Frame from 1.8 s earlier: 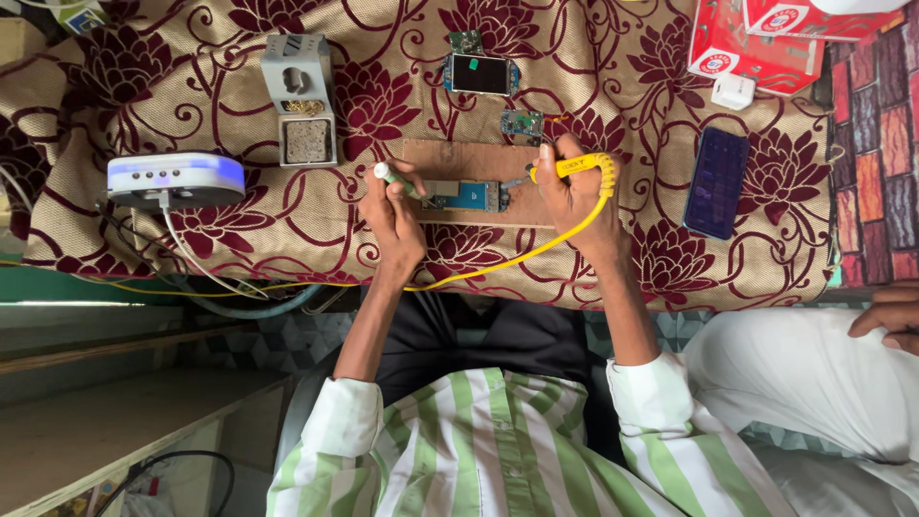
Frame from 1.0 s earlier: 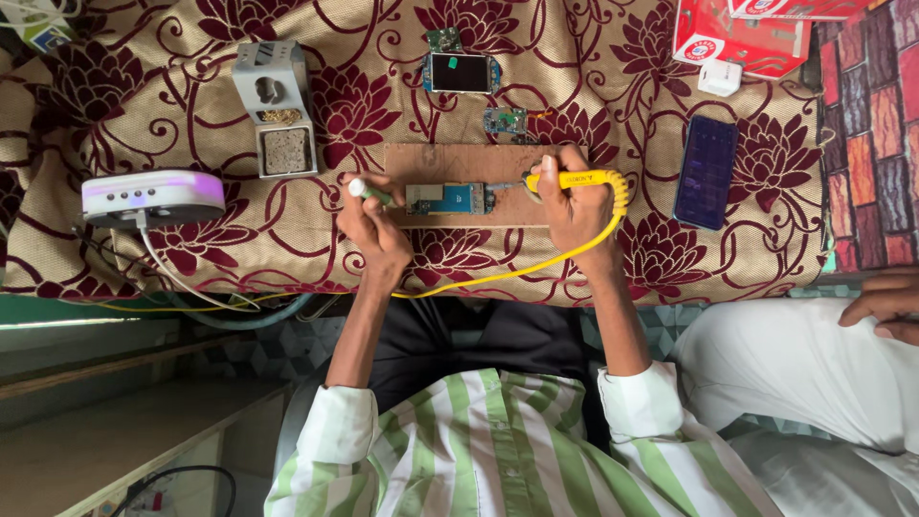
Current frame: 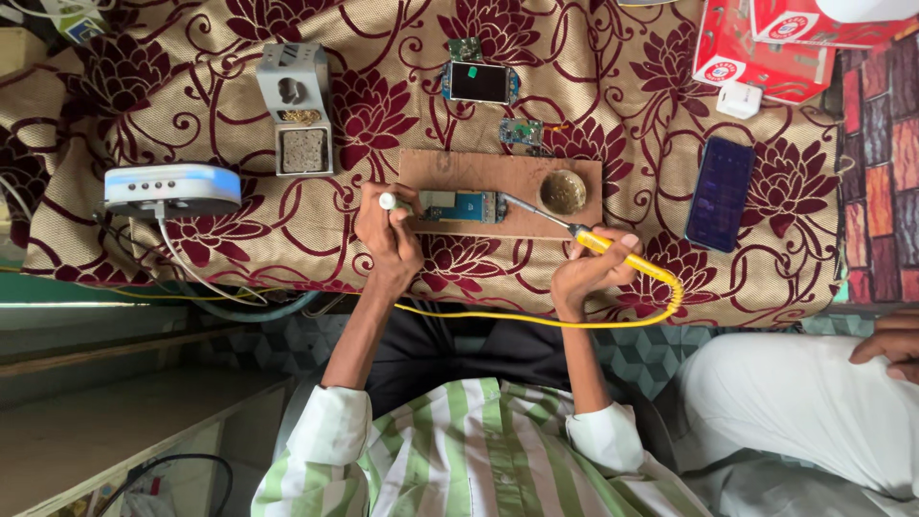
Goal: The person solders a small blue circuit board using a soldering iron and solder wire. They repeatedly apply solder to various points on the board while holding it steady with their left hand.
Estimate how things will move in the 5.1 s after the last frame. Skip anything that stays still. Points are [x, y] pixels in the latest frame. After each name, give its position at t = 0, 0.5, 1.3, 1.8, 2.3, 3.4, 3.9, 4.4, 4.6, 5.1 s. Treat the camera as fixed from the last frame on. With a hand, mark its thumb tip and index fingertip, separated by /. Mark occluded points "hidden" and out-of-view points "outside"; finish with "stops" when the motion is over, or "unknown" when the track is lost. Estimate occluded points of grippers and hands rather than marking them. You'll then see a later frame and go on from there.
yellow soldering iron: [592, 240] [591, 237] [586, 234] [565, 202] [552, 194] [624, 244] [620, 245] [602, 250] [593, 250] [591, 253]
left hand: [399, 209]/[407, 200] [394, 202]/[403, 185] [403, 202]/[405, 194] [399, 213]/[405, 200] [401, 217]/[408, 209] [405, 213]/[418, 209] [406, 215]/[420, 211] [413, 211]/[420, 213] [415, 210]/[421, 207] [405, 218]/[414, 213]
right hand: [636, 238]/[600, 236] [636, 238]/[602, 236] [622, 228]/[593, 232] [584, 182]/[573, 201] [556, 174]/[561, 190] [654, 246]/[633, 240] [651, 253]/[628, 242] [642, 253]/[607, 249] [633, 252]/[600, 250] [629, 256]/[596, 251]

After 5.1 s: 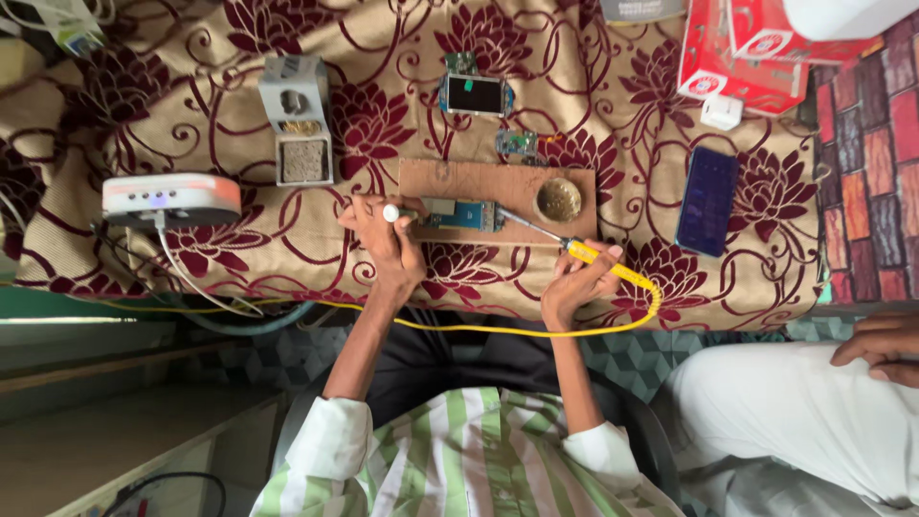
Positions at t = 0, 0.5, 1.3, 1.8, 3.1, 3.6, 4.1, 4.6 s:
yellow soldering iron: [582, 251] [567, 230] [565, 221] [535, 264] [498, 254] [571, 255] [563, 247] [546, 240]
green screwdriver with white cap: [404, 214] [394, 214] [387, 202] [395, 208] [398, 213] [404, 219] stops
left hand: [403, 217]/[411, 213] [393, 221]/[404, 214] [381, 207]/[393, 196] [395, 212]/[409, 208] [395, 216]/[409, 205] [401, 223]/[411, 216] stops
right hand: [617, 253]/[586, 250] [589, 216]/[566, 223] [583, 206]/[566, 217] [534, 260]/[537, 266] [496, 224]/[502, 249] [599, 245]/[576, 252] [591, 237]/[567, 243] [562, 224]/[557, 246]

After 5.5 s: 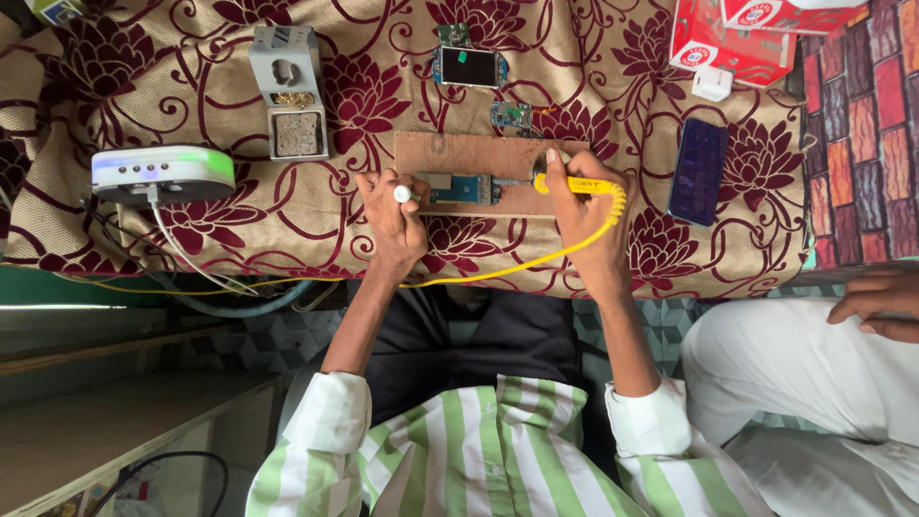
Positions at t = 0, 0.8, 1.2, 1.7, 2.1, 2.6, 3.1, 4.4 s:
yellow soldering iron: [550, 182] [575, 208] [584, 236] [590, 229] [584, 216] [607, 211] [598, 219] [571, 233]
green screwdriver with white cap: [411, 195] [410, 193] [401, 185] [407, 187] [403, 188] [398, 181] [408, 170] [390, 183]
left hand: [410, 195]/[414, 192] [411, 192]/[419, 185] [401, 188]/[409, 184] [407, 188]/[406, 177] [404, 186]/[412, 184] [398, 182]/[413, 178] [405, 210]/[430, 198] [685, 113]/[732, 123]
right hand: [550, 159]/[567, 188] [600, 212]/[584, 203] [586, 246]/[595, 229] [612, 237]/[598, 225] [604, 222]/[593, 211] [621, 219]/[613, 203] [622, 227]/[608, 216] [590, 233]/[581, 232]

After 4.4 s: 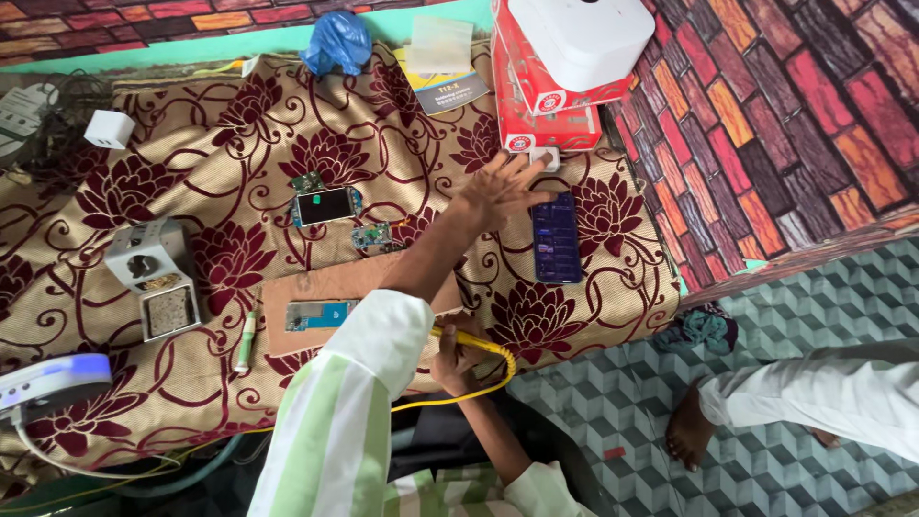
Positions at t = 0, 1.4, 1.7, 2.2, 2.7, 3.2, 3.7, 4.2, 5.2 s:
yellow soldering iron: [434, 332] [445, 315] [443, 316] [443, 316] [438, 317] [441, 316] [455, 309] [444, 311] [439, 310]
green screwdriver with white cap: [247, 337] [247, 337] [247, 337] [187, 369] [245, 310] [254, 308] [245, 317] [249, 319] [280, 360]
left hand: [511, 198]/[553, 194] [295, 353]/[291, 328] [257, 367]/[234, 349] [188, 375]/[191, 377] [236, 313]/[242, 300] [257, 311]/[254, 307] [248, 317]/[249, 310] [251, 318]/[251, 313] [262, 359]/[288, 342]
right hand: [449, 327]/[444, 327] [460, 308]/[452, 313] [456, 308]/[449, 313] [457, 307]/[450, 313] [451, 309]/[446, 313] [457, 306]/[450, 310] [477, 303]/[463, 305] [466, 305]/[451, 306] [452, 303]/[444, 307]

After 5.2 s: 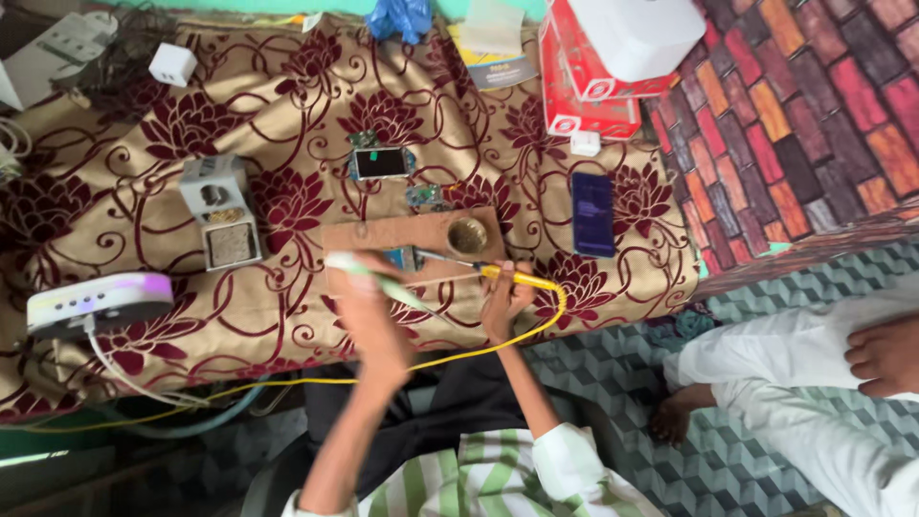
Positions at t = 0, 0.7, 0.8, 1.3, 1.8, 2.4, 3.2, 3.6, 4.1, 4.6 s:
yellow soldering iron: [494, 271] [500, 264] [495, 282] [496, 270] [495, 271] [533, 271] [514, 269] [542, 268] [507, 270] [503, 271]
green screwdriver with white cap: [381, 281] outside [397, 453] [288, 264] [329, 258] [323, 267] [327, 269] [330, 279] [329, 266] [331, 270]
left hand: [368, 277]/[384, 269] [571, 463]/[590, 466] [530, 444]/[548, 444] [285, 262]/[292, 250] [328, 262]/[330, 255] [332, 273]/[324, 264] [335, 275]/[328, 271] [332, 282]/[329, 282] [334, 271]/[334, 262] [338, 272]/[336, 271]
right hand: [508, 265]/[499, 269] [509, 275]/[497, 279] [509, 273]/[497, 277] [514, 265]/[501, 266] [511, 266]/[500, 270] [555, 272]/[540, 271] [521, 270]/[520, 266] [568, 270]/[541, 268] [531, 263]/[511, 266] [525, 265]/[508, 269]

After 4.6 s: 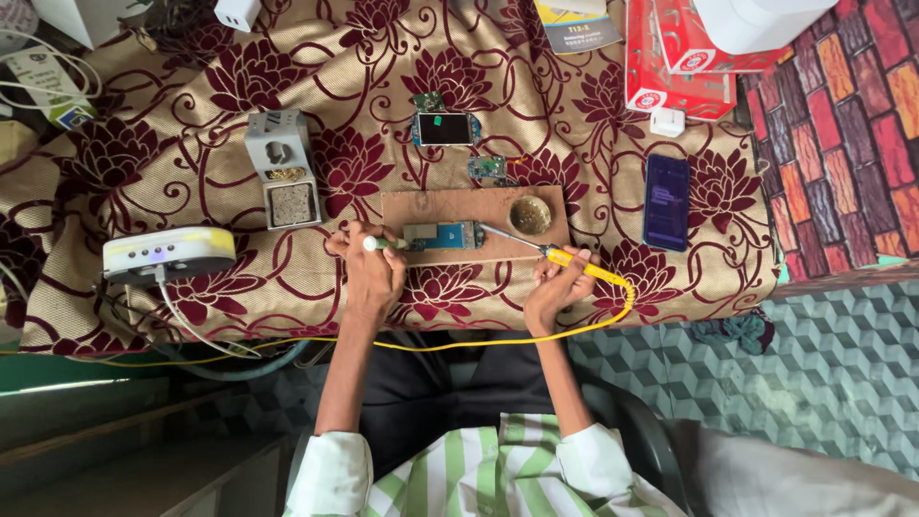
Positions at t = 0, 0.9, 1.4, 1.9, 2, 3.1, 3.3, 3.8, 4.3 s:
yellow soldering iron: [561, 257] [520, 224] [526, 226] [567, 258] stops
right hand: [587, 253]/[566, 255] [517, 209]/[526, 226] [528, 212]/[531, 229] [596, 255]/[576, 257] stops

